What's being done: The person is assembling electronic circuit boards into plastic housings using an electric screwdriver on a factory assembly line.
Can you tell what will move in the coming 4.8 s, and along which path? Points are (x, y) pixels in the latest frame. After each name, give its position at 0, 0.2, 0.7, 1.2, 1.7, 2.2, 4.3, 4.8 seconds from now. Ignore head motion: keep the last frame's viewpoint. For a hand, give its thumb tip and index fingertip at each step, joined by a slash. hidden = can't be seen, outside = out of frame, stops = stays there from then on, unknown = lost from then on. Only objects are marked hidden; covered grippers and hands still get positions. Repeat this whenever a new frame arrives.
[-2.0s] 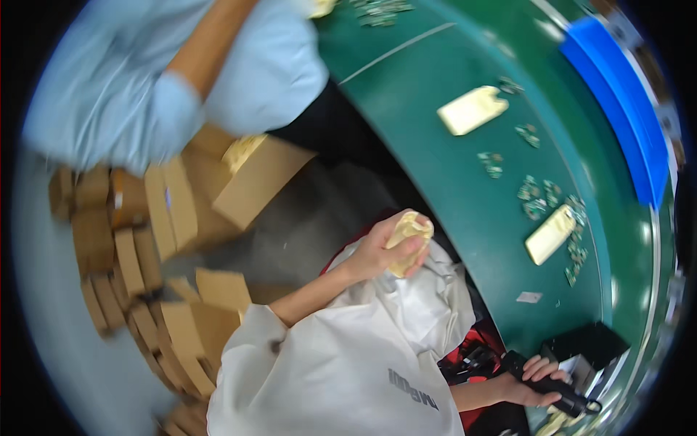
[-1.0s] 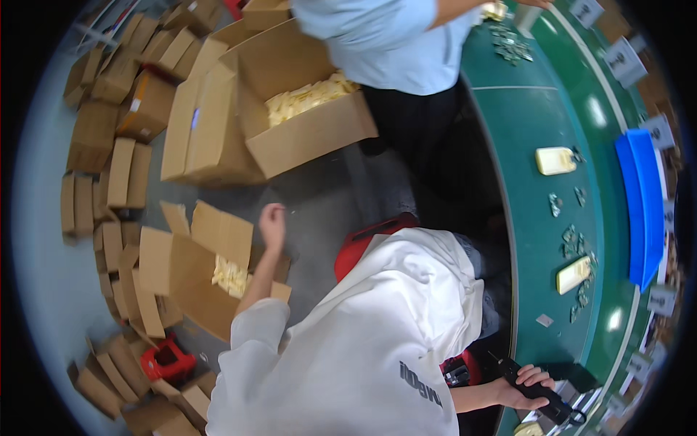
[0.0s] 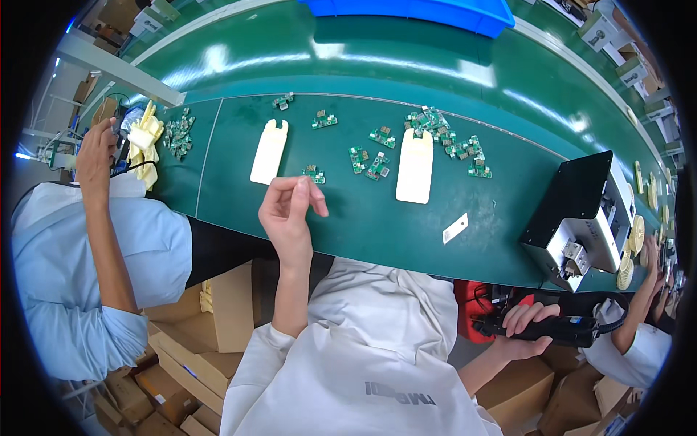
black electric screwdriver: (548, 328) (549, 325) (580, 346) (579, 325) (580, 313) (581, 314) (571, 274) (589, 267)
cream plastic housing: (268, 153) (268, 153) (268, 153) (268, 153) (268, 153) (288, 170) (300, 349) hidden
left hand: (305, 184)/(309, 184) (319, 185)/(322, 182) (353, 226)/(368, 208) (349, 230)/(362, 213) (247, 150)/(234, 141) (284, 163)/(283, 145) (293, 346)/(298, 345) (260, 422)/(262, 420)
right hand: (551, 342)/(539, 318) (551, 340)/(539, 316) (584, 377)/(587, 337) (579, 345)/(579, 306) (571, 329)/(571, 293) (580, 328)/(578, 294) (605, 260)/(588, 251) (592, 260)/(582, 246)

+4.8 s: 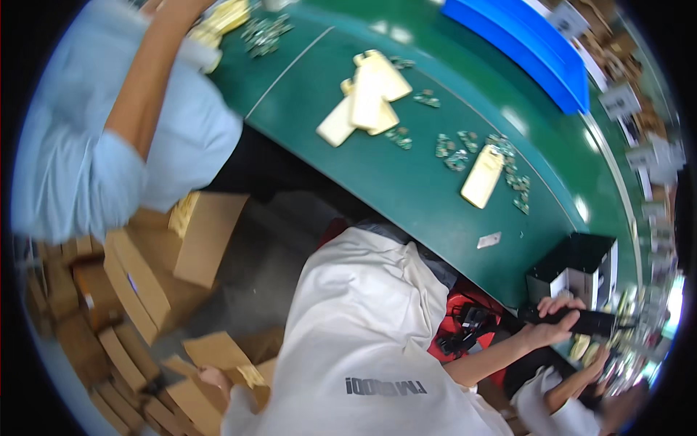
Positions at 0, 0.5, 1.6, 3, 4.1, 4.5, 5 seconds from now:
black electric screwdriver: (572, 319) (568, 294) (526, 206) (499, 204) (496, 199) stops
cream plastic housing: (340, 121) (351, 108) (453, 229) (448, 238) stops
small green circuit board: hidden hidden (496, 218) (466, 226) stops
left hand: (198, 357)/(199, 356) (374, 99)/(366, 62) (454, 221)/(471, 188) (451, 230)/(469, 213) (454, 236)/(468, 219) (455, 235)/(469, 215) (453, 230)/(472, 213)
right hand: (577, 314)/(571, 302) (539, 280)/(545, 283) (495, 226)/(516, 222) (473, 234)/(487, 224) (473, 234)/(485, 219) unknown

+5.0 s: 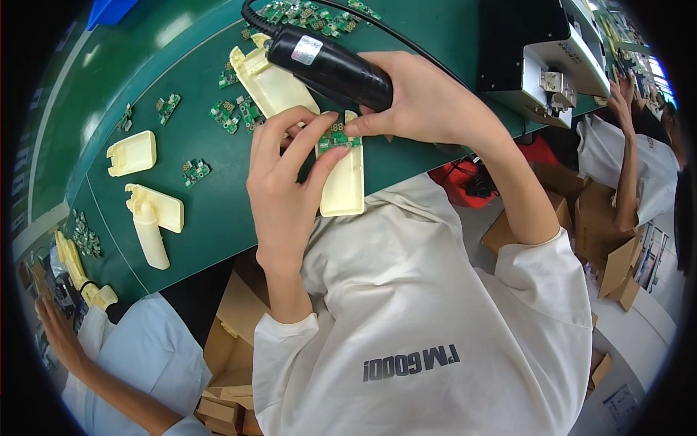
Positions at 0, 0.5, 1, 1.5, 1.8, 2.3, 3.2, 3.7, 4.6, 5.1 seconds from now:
black electric screwdriver: (331, 69) (335, 73) (328, 96) (327, 93) (327, 97) (327, 87) (360, 82) (338, 116) (501, 81) (492, 72)
cream plastic housing: (272, 84) (258, 89) (239, 97) (236, 99) (237, 100) (235, 120) (239, 135) (237, 143) stops
cream plastic housing: (342, 169) (339, 166) (351, 170) (357, 168) (357, 169) (358, 170) (356, 166) (357, 172) (308, 294) hidden
left hand: (338, 154)/(330, 119) (339, 151)/(328, 119) (344, 151)/(325, 126) (351, 148)/(326, 120) (354, 150)/(329, 122) (355, 146)/(334, 126) (352, 153)/(342, 119) (338, 160)/(326, 128) (299, 299)/(285, 294) (277, 303)/(271, 303)
right hand: (356, 130)/(359, 98) (356, 132)/(359, 104) (360, 130)/(362, 88) (361, 126)/(357, 89) (360, 133)/(358, 89) (356, 123)/(365, 85) (371, 134)/(392, 95) (362, 156)/(369, 102) (457, 106)/(463, 64) (444, 104)/(455, 62)

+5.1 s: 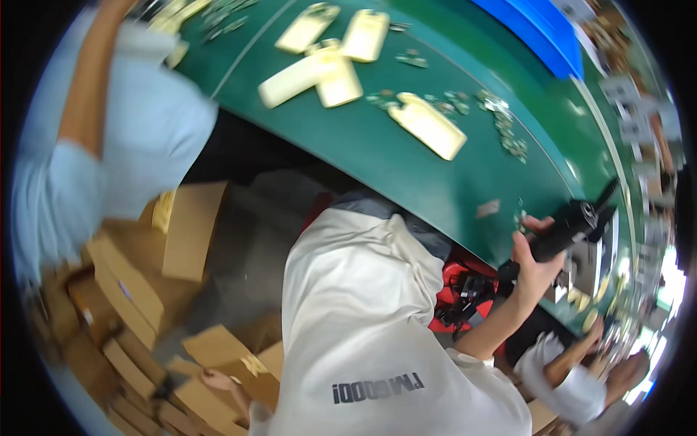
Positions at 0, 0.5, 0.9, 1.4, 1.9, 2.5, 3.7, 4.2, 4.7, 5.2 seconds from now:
black electric screwdriver: (553, 238) (558, 263) (558, 249) (519, 203) (495, 169) (490, 168) (489, 168) (602, 276) (503, 171) (495, 168)
cream plastic housing: (428, 125) (428, 125) (439, 130) (465, 189) (466, 195) (460, 196) (460, 196) (465, 198) (461, 197) (459, 194)
small green circuit board: (522, 216) (522, 242) (518, 231) (490, 199) (476, 177) (470, 178) (469, 181) (474, 181) (471, 182) (467, 179)
left hand: (225, 237)/(222, 232) (399, 133)/(380, 126) (424, 124)/(414, 99) (453, 185)/(469, 151) (461, 193)/(478, 154) (459, 192)/(472, 166) (459, 189)/(471, 170) (461, 183)/(483, 170) (461, 189)/(479, 173) (460, 186)/(476, 167)
right hand: (518, 231)/(540, 218) (515, 255)/(541, 247) (513, 245)/(539, 234) (495, 215)/(522, 205) (481, 197)/(504, 182) (476, 195)/(499, 180) (474, 195)/(502, 181) (577, 266)/(580, 253) (485, 196)/(504, 194) (476, 195)/(498, 194)

